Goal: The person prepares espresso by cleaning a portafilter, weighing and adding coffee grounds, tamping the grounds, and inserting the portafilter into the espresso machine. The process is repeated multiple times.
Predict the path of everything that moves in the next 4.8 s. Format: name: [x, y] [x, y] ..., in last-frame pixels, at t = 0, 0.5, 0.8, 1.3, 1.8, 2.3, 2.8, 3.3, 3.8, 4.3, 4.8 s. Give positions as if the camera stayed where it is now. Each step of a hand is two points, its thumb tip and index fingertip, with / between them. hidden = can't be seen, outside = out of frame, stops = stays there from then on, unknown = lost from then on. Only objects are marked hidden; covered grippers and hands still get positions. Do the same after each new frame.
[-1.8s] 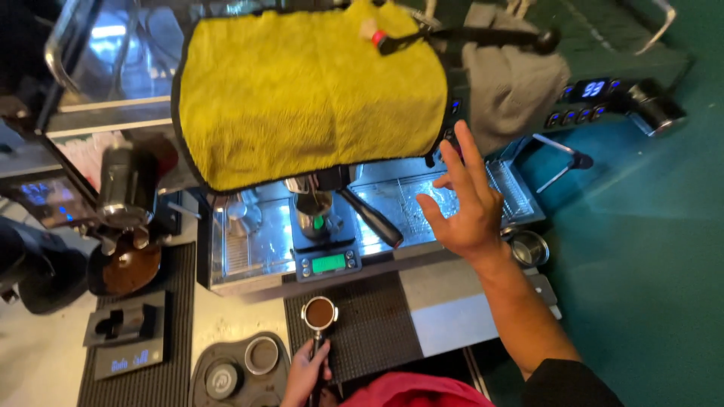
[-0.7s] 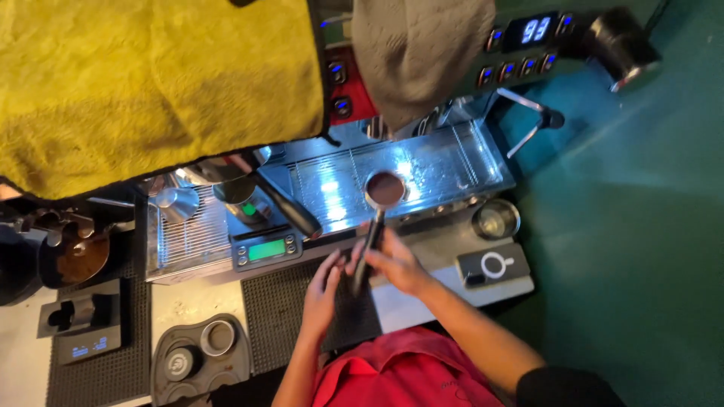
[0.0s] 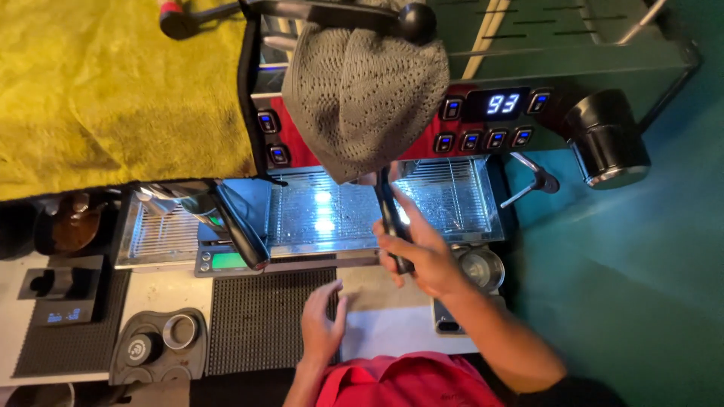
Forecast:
portafilter with black handle: [388, 213] [412, 215] stops
portafilter with black handle: [239, 226] [239, 226] [239, 226] [239, 226] [239, 226] [239, 226] [239, 226] [239, 226] [239, 226] [141, 196] [190, 266]
black scale with green display: [230, 242] [230, 242] [232, 244] [260, 244] [349, 228] [370, 228] stops
steel pitcher with green sticker: [210, 213] [210, 213] [210, 213] [247, 208] [344, 192] [359, 193] stops
left hand: [342, 299]/[342, 284] [234, 291]/[198, 281] [213, 274]/[199, 247] [241, 278]/[234, 249] [334, 270]/[325, 247] [338, 280]/[328, 257] [340, 299]/[340, 291] [333, 301]/[324, 281] [281, 312]/[283, 301] [197, 351]/[206, 341] [153, 368]/[162, 358]
right hand: [382, 233]/[388, 183] [362, 251]/[356, 238] [266, 254]/[283, 226] [295, 251]/[313, 234] [385, 237]/[390, 216] [451, 229]/[452, 214] [517, 304]/[507, 253] [368, 314]/[367, 289] [276, 227]/[261, 233] [160, 187]/[176, 177] [187, 282]/[186, 268]

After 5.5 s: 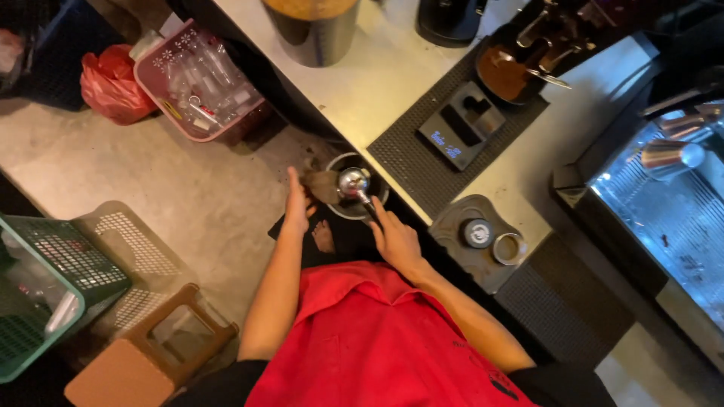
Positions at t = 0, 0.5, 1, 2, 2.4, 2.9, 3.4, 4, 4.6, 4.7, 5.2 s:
portafilter with black handle: [362, 196] [363, 199] [370, 199] [381, 209] [372, 203] [364, 193] [406, 234] [514, 304] [511, 150] [505, 122] [495, 109]
metal dosing ring: [508, 249] [508, 249] [508, 249] [508, 249] [508, 249] [508, 249] [508, 249] [530, 252] [504, 125] [499, 97] [482, 90]
brown cleaning rag: [321, 185] [314, 159] [346, 174] [363, 191] [355, 192] [317, 175] [334, 171] [346, 177] stops
left hand: [296, 165]/[306, 183] [295, 162]/[296, 174] [349, 181]/[351, 178] [355, 218]/[367, 199] [357, 218]/[353, 200] [316, 175]/[309, 171] [330, 179]/[322, 160] [521, 270]/[553, 247] [455, 134]/[475, 68] [448, 121]/[475, 58] [449, 116]/[476, 66]
right hand: [376, 225]/[375, 198] [366, 226]/[372, 200] [370, 237]/[364, 213] [385, 229]/[371, 218] [373, 225]/[364, 214] [368, 223]/[374, 195] [404, 264]/[398, 245] [507, 316]/[502, 319] [511, 161]/[515, 154] [507, 131]/[513, 127] [494, 122]/[508, 113]

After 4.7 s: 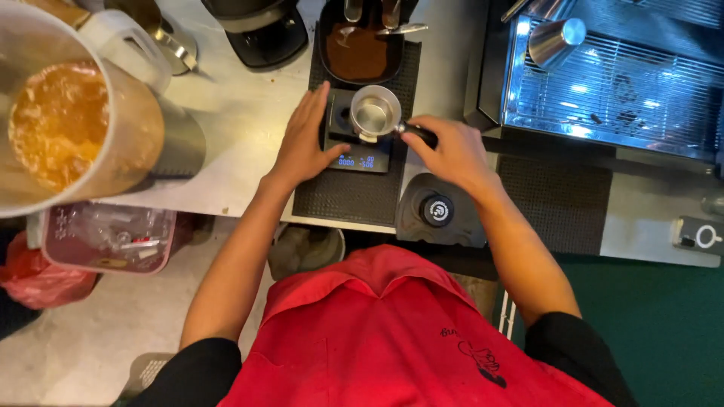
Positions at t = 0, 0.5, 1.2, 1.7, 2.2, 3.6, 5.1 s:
portafilter with black handle: [397, 125] [378, 110] [385, 115] stops
metal dosing ring: [374, 111] [356, 107] stops
metal spoon: [391, 32] [391, 32] [396, 26] [382, 46] [401, 32] [390, 105] [408, 56]
left hand: [348, 151]/[327, 83] [346, 142]/[333, 82] [305, 145]/[283, 116] stops
right hand: [405, 137]/[408, 124] [389, 126]/[394, 108] [417, 13]/[423, 9] [395, 60]/[384, 42] [426, 37]/[413, 28] [424, 113]/[410, 103] [445, 64]/[431, 57]

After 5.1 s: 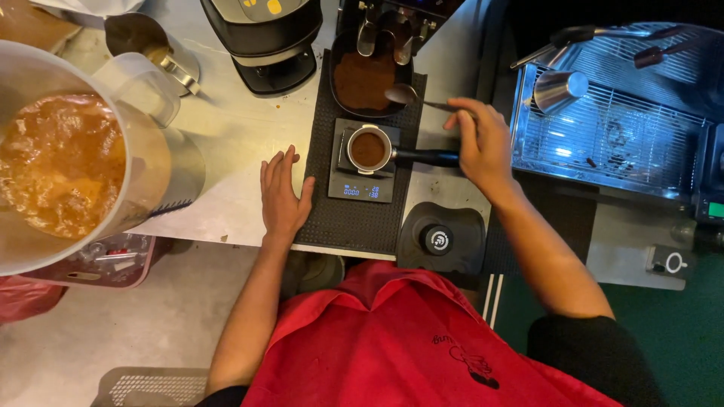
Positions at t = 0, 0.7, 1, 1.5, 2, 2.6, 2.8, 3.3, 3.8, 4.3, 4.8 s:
portafilter with black handle: [396, 154] [396, 154] [396, 154] [396, 154] [396, 154] [396, 154] [396, 154] [396, 154] [396, 154] [430, 179] [458, 293]
metal dosing ring: [369, 148] [369, 148] [369, 148] [369, 148] [369, 148] [369, 148] [369, 148] [369, 148] [369, 148] [411, 159] [458, 271]
metal spoon: [424, 102] [418, 104] [411, 139] [416, 89] [406, 89] [423, 96] [406, 93] [420, 101] [390, 82] stops
left hand: [312, 176]/[290, 147] [313, 176]/[291, 147] [313, 176]/[291, 147] [310, 177]/[293, 149] [313, 177]/[292, 148] [314, 177]/[292, 148] [311, 178]/[292, 150] [314, 177]/[292, 148] [314, 178]/[292, 149] [311, 177]/[294, 148] [437, 274]/[442, 240]
right hand: [460, 112]/[446, 104] [460, 104]/[442, 95] [464, 143]/[446, 134] [450, 87]/[437, 85] [444, 87]/[430, 81] [462, 99]/[448, 93] [440, 86]/[427, 85] [462, 99]/[445, 91] [434, 102]/[443, 65] [438, 171]/[444, 207] [453, 307]/[441, 320]

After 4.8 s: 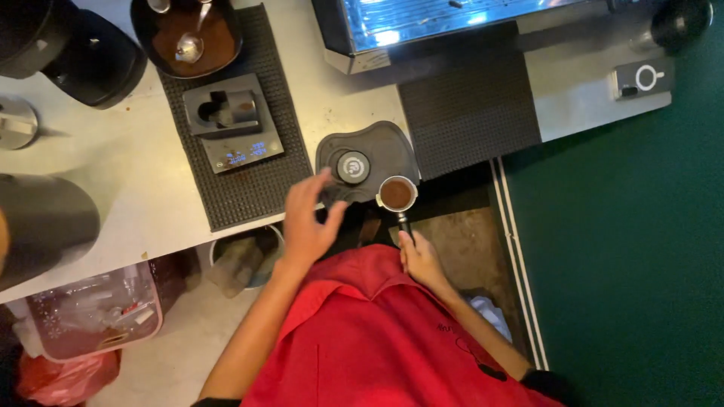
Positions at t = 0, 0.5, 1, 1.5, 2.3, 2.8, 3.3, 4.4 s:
portafilter with black handle: [402, 215] [408, 212] [409, 210] [410, 211] [408, 206] [405, 209] [382, 201] [89, 81]
metal dosing ring: [397, 193] [407, 165] [396, 162] stops
black tamper with round logo: [352, 167] [352, 167] [367, 177] [391, 194] [393, 191] [373, 179] hidden hidden
left hand: [342, 204]/[324, 168] [424, 188]/[406, 136] [373, 201]/[369, 160] [392, 218]/[395, 176] [403, 204]/[409, 179] [391, 193]/[387, 160] [394, 193]/[368, 166] [231, 193]/[191, 172]
right hand: [404, 231]/[400, 248] [410, 226]/[411, 242] [414, 224]/[416, 239] [414, 224]/[419, 240] [414, 220]/[417, 235] [415, 222]/[417, 235] [391, 214]/[394, 222] [70, 87]/[103, 98]

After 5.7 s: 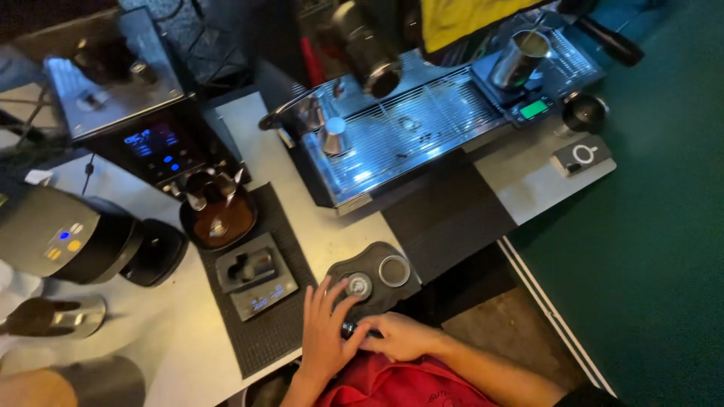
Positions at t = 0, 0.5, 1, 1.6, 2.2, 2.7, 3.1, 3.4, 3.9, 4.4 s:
portafilter with black handle: [348, 329] [475, 209] [441, 125] [484, 94] [499, 80] stops
left hand: [365, 322]/[355, 300] [476, 211]/[423, 191] [450, 232]/[440, 225] [444, 225]/[437, 218] [440, 228]/[436, 223] [442, 226]/[438, 219] [489, 199]/[482, 189] [512, 181]/[497, 169] [511, 180]/[499, 173] [511, 181]/[501, 175]
right hand: [361, 342]/[362, 341] [479, 222]/[480, 228] [437, 140]/[423, 134] [482, 97]/[457, 77] [482, 116]/[458, 127] [490, 205]/[484, 203] [522, 184]/[516, 184] [525, 175]/[530, 183] stops

